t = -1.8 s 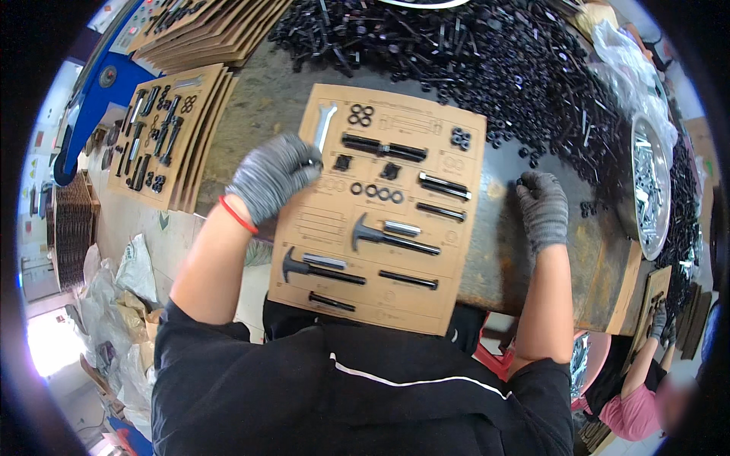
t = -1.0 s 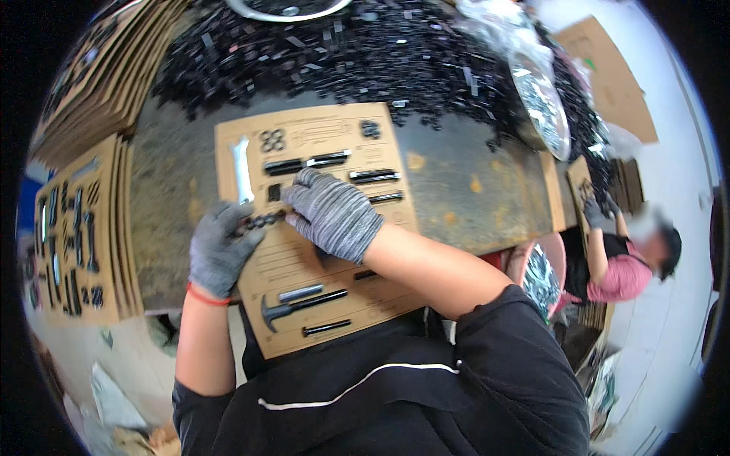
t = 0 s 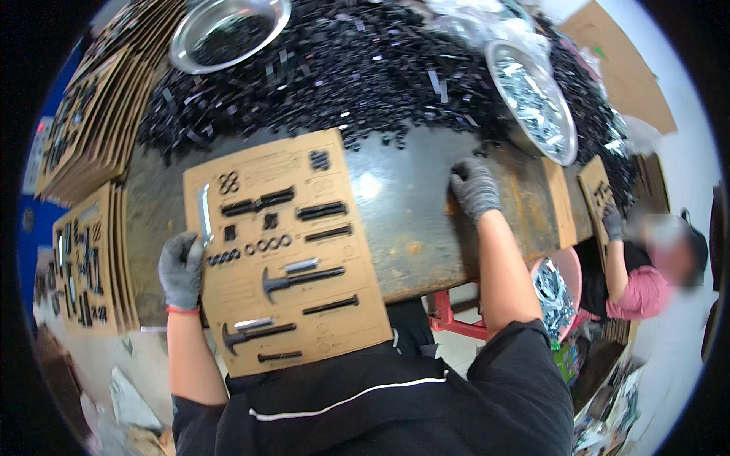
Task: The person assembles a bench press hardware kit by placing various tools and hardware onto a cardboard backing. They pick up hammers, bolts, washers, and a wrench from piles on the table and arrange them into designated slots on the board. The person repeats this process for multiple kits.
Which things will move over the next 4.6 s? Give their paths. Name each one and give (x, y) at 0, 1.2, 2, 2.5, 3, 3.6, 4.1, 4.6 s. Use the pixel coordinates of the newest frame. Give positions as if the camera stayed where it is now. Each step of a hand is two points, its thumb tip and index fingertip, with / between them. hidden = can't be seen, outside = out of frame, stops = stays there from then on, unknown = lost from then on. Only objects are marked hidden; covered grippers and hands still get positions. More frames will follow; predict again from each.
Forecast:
black hex nut: hidden hidden hidden hidden hidden hidden (386, 227) (351, 248)
left hand: (197, 245)/(192, 238) (195, 245)/(191, 238) (195, 243)/(191, 238) (195, 243)/(191, 237) (196, 242)/(192, 237) (198, 241)/(195, 236) (198, 234)/(196, 228) (201, 227)/(198, 222)
right hand: (453, 173)/(457, 169) (418, 156)/(419, 144) (408, 152)/(414, 140) (404, 163)/(409, 151) (422, 147)/(430, 141) (391, 159)/(393, 150) (398, 229)/(393, 219) (363, 248)/(361, 236)

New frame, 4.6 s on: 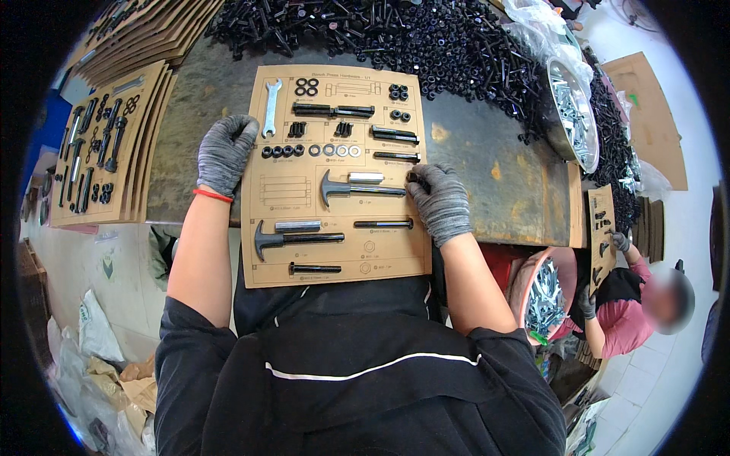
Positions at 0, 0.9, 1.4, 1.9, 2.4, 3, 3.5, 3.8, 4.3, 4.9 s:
pair of long black bolts: hidden hidden hidden hidden hidden hidden (437, 109) (461, 159) (334, 190) (291, 197)
pair of long black bolts: hidden hidden hidden hidden hidden (286, 60) (269, 59) (273, 95) (287, 184) (288, 185)
left hand: (254, 126)/(250, 123) (256, 122)/(251, 118) (254, 128)/(252, 124) (247, 83)/(243, 71) (267, 39)/(262, 32) (275, 61)/(283, 53) (256, 72)/(250, 61) (266, 60)/(261, 54) (277, 200)/(276, 188) (277, 210)/(274, 179)
right hand: (414, 185)/(415, 174) (374, 269)/(377, 257) (416, 124)/(421, 113) (424, 110)/(427, 104) (350, 30)/(358, 24) (359, 28)/(358, 20) (447, 128)/(451, 120) (465, 182)/(470, 174) (353, 207)/(357, 195) (327, 207)/(327, 177)

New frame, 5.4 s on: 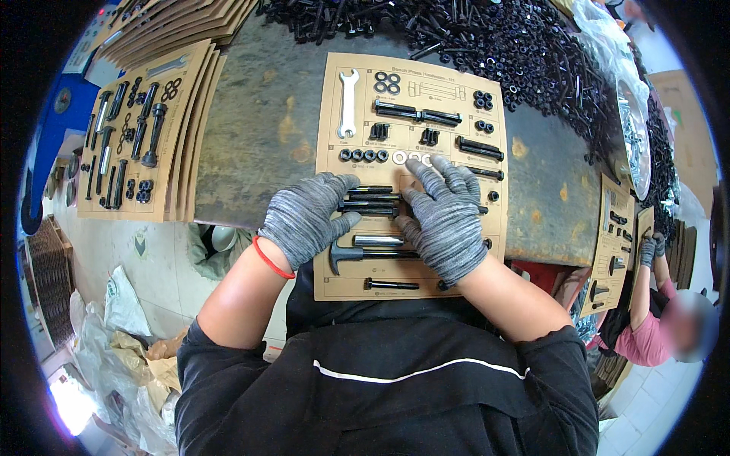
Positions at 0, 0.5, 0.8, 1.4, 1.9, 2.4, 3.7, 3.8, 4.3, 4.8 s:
black bolt with round knob: hidden hidden hidden hidden hidden (414, 87) (432, 86) (433, 91) (433, 88) (427, 84)
left hand: (353, 218)/(350, 184) (349, 221)/(347, 188) (328, 199)/(316, 159) (323, 192)/(314, 169) (329, 189)/(318, 168) (332, 187)/(321, 166) (402, 100)/(400, 78) (402, 100)/(400, 80) (402, 98)/(402, 78) (370, 136)/(356, 105)
right hand: (405, 222)/(407, 194) (393, 222)/(399, 193) (495, 112)/(501, 91) (474, 37)/(482, 26) (477, 33)/(485, 25) (403, 97)/(421, 86) (460, 100)/(458, 88) (462, 101)/(460, 88) (465, 102)/(462, 83) (511, 123)/(515, 107)

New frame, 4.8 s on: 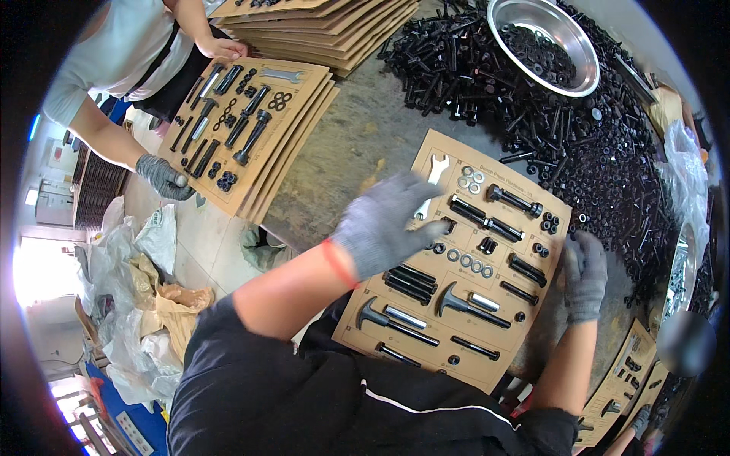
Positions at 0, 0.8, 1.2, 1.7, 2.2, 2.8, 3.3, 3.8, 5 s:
cardboard hardware kit board: (459, 264) (462, 266) (449, 264) (331, 225) (249, 156) (240, 134) (245, 124) stops
cardboard hardware kit board: (618, 382) (618, 382) (618, 382) (618, 382) hidden hidden hidden (619, 390) (542, 383)
left hand: (439, 227)/(438, 193) (402, 224)/(408, 220) (351, 218)/(373, 219) (214, 247)/(239, 218) (186, 214)/(192, 194) (194, 193)/(204, 174) (203, 203)/(207, 189) (451, 329)/(466, 304) (522, 392)/(529, 377)
right hand: (569, 250)/(579, 235) (532, 302)/(545, 289) (534, 300)/(548, 283) (445, 197)/(447, 170) (300, 77)/(299, 66) (269, 65)/(274, 60) (374, 142)/(373, 134) (583, 421)/(595, 423) outside/(515, 447)

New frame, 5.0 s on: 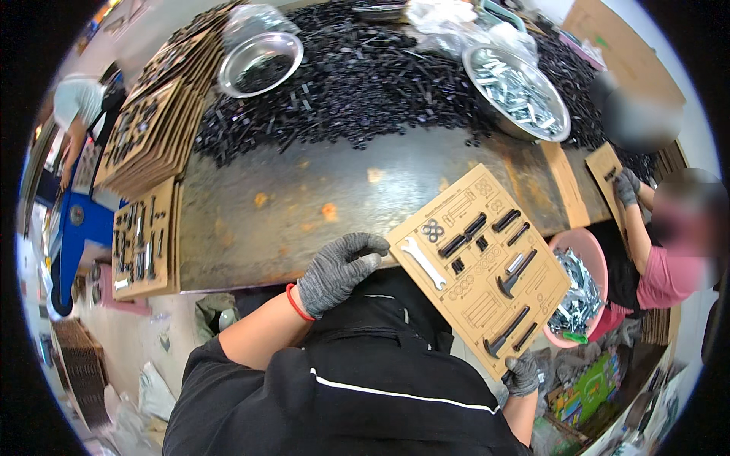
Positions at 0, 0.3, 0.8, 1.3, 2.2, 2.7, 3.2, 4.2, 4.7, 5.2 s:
cardboard hardware kit board: (479, 264) (403, 261) (304, 254) (289, 243) stops
black bolt with round knob: hidden hidden hidden hidden hidden hidden (253, 162) (269, 181) (271, 180) (265, 180)
black bolt with round knob: hidden hidden hidden hidden hidden hidden hidden (292, 159) (280, 171) (277, 170)
left hand: (374, 260)/(381, 250) (327, 316)/(337, 312) (282, 309)/(291, 308) (224, 266)/(224, 273) (216, 237)/(213, 248) (218, 233)/(215, 242) (259, 157)/(274, 152) (267, 195)/(265, 179) (267, 191)/(261, 178) (248, 200)/(234, 179)
right hand: (509, 360)/(507, 327) (467, 349)/(458, 319) (349, 344)/(347, 345) (365, 176)/(367, 163) (313, 77)/(313, 67) (326, 83)/(327, 75) (267, 166)/(257, 155) (314, 163)/(313, 149) (297, 169)/(300, 163) (299, 151)/(303, 144)

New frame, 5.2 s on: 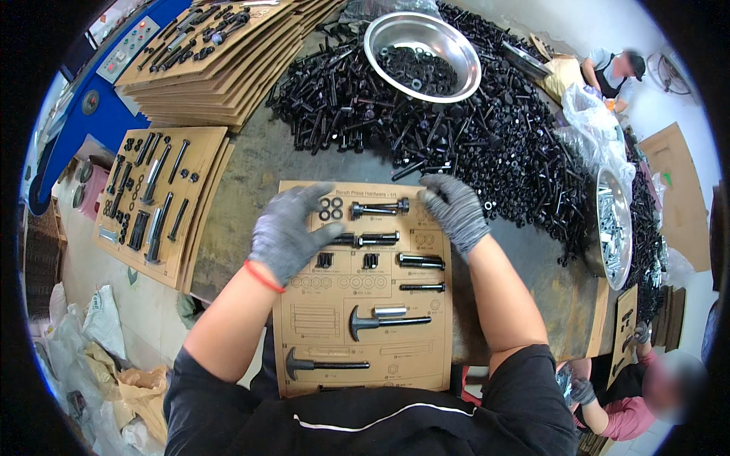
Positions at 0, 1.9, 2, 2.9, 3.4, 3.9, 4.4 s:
small bunch of black washers: hidden (377, 282) (373, 280) (365, 279) stops
left hand: (333, 225)/(324, 186) (342, 311)/(349, 287) (344, 312)/(350, 287) (346, 313)/(349, 281) (345, 313)/(349, 284) (331, 289)/(338, 263) (417, 171)/(408, 161)
right hand: (419, 191)/(422, 181) (385, 283)/(393, 275) (391, 283)/(398, 274) (380, 305)/(385, 275) (378, 312)/(381, 283) (427, 238)/(427, 218) (463, 179)/(460, 173)

